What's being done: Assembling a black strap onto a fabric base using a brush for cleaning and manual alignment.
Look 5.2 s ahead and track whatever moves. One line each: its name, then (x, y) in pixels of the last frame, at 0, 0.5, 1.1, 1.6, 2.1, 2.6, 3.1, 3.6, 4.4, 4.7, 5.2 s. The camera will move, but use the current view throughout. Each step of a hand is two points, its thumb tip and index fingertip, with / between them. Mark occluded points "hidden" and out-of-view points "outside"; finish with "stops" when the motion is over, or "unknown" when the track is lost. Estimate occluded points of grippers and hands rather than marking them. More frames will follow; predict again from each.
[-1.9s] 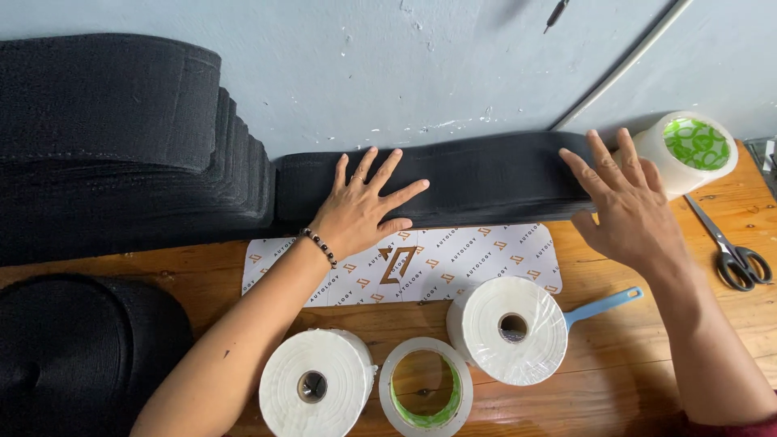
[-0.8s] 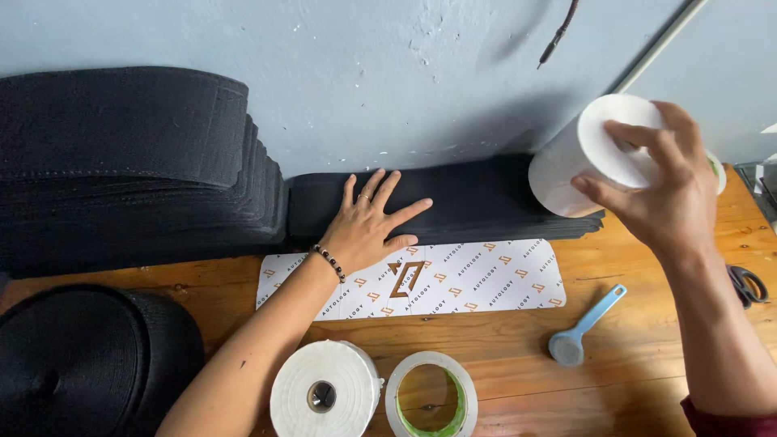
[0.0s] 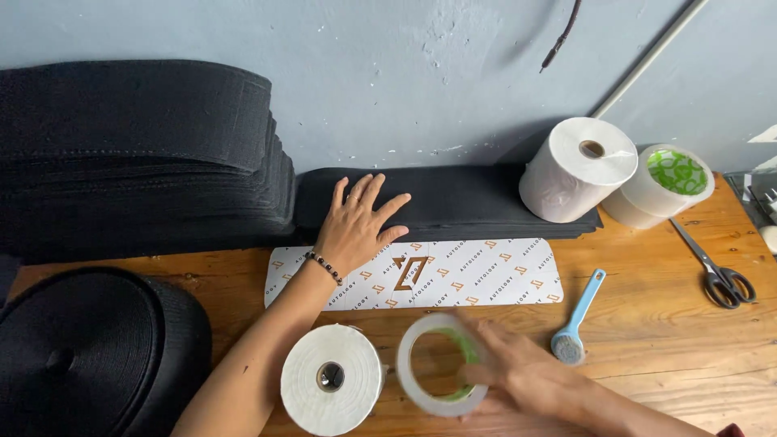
clear tape roll with green core: (442, 364) (463, 187) stops
smaller white plastic film roll: (331, 378) (331, 378) (331, 380) (348, 190) (346, 172) stops
black logo-cutout panel with white printed backing: (413, 273) (413, 273) (413, 273) (413, 273) (413, 273) (413, 273) (413, 273) (413, 273) (413, 273) (440, 279) (443, 279)
roll of black strap: (95, 352) (95, 352) (95, 352) (95, 352) (95, 352) (80, 366) (148, 357) (157, 352) (153, 360) (157, 352) (169, 349)
left hand: (406, 230)/(407, 195) (403, 232)/(389, 191) outside/(321, 344) (378, 230)/(302, 190) (340, 230)/(292, 189) (183, 349)/(119, 317) (241, 399)/(225, 339) (317, 375)/(332, 346) (440, 279)/(425, 272) (451, 294)/(436, 289) (453, 294)/(447, 276)
right hand: (461, 396)/(458, 351) (453, 222)/(483, 195) (437, 309)/(438, 278) (451, 293)/(449, 277) (454, 289)/(452, 279) (579, 273)/(547, 264) (506, 304)/(492, 268) (501, 303)/(491, 271) (488, 324)/(494, 256) (504, 285)/(505, 276) (597, 266)/(563, 251)

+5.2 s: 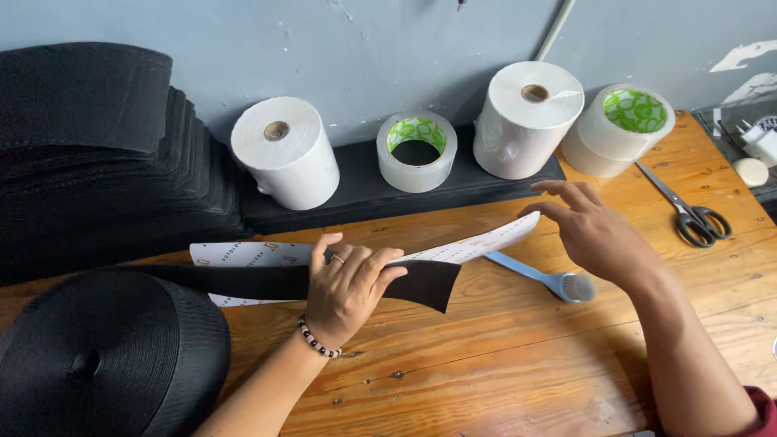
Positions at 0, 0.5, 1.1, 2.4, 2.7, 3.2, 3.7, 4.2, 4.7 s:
light blue brush: (544, 278) (566, 207) (592, 298) stops
black logo-cutout panel with white printed backing: (407, 255) (411, 260) (301, 264) (398, 242) (430, 208) (479, 277) (429, 303) (417, 343) (419, 309)
roll of black strap: (109, 359) (109, 360) (90, 379) (18, 360) (8, 365) (17, 374) (30, 381) (19, 373) (13, 371)
left hand: (405, 267)/(396, 248) (403, 265)/(390, 253) (422, 280)/(395, 277) (300, 254)/(303, 250) (295, 259)/(323, 247) (315, 238)/(345, 223) (331, 230)/(328, 229) (343, 242)/(343, 238) (359, 263)/(359, 261)
right hand: (562, 221)/(526, 210) (572, 222)/(572, 207) (446, 283)/(460, 263) (542, 229)/(542, 222) (569, 203)/(572, 208) (697, 229)/(677, 213) (571, 286)/(585, 281) (457, 371)/(442, 281) (473, 282)/(485, 272)

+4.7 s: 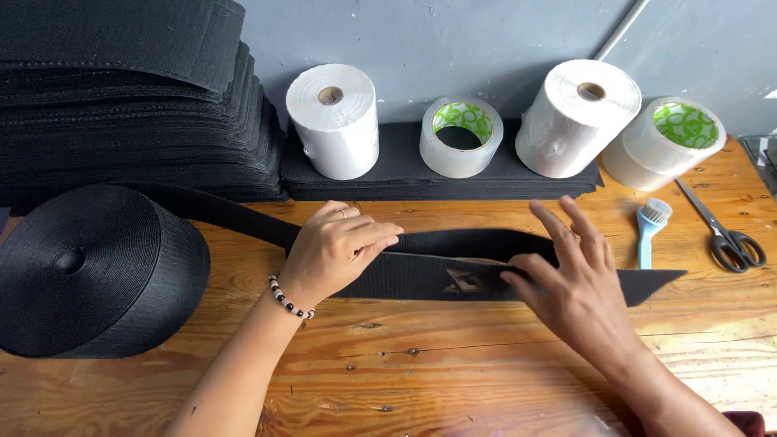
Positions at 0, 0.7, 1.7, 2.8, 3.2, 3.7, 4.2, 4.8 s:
black logo-cutout panel with white printed backing: (464, 279) (412, 244) (413, 226) (434, 213) (439, 213) (440, 214) (442, 211) (445, 208)
roll of black strap: (93, 269) (95, 272) (120, 257) (87, 267) stops
left hand: (396, 236)/(396, 234) (321, 228)/(361, 201) (298, 216)/(303, 206) (273, 205)/(270, 198) (270, 203)/(271, 200) (269, 205)/(269, 195) (267, 202)/(266, 194) (268, 209)/(274, 208)
right hand: (505, 271)/(519, 262) (538, 249)/(538, 238) (562, 231)/(563, 229) (606, 214)/(602, 208) (617, 213)/(609, 203) (616, 213)/(613, 206) (617, 213)/(618, 208) (621, 207)/(623, 201)

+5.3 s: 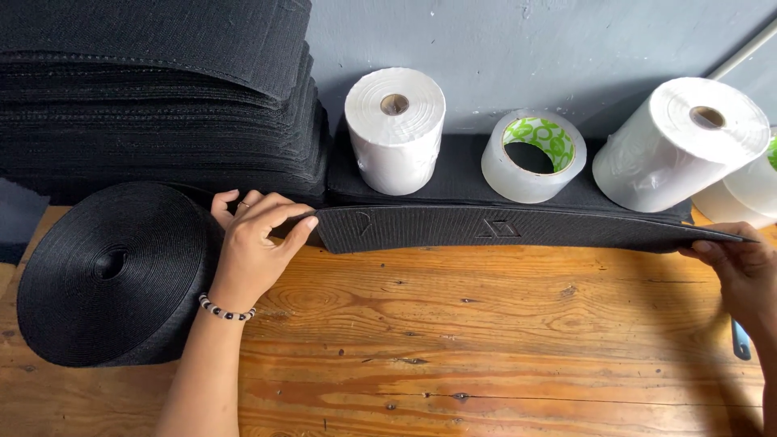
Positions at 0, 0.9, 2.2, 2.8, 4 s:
black logo-cutout panel with white printed backing: (499, 227) (495, 226) (486, 230) (484, 230) (477, 238)
roll of black strap: (117, 273) (117, 270) (150, 263) (144, 264) (140, 266)
left hand: (315, 219)/(313, 221) (314, 212)/(311, 212) (304, 211)/(299, 212) (300, 209)/(301, 210) (291, 206)/(290, 206)
right hand: (700, 244)/(705, 238) (693, 245)/(700, 241) (684, 248)/(685, 249) (684, 252)/(687, 249) (685, 260)/(686, 271)

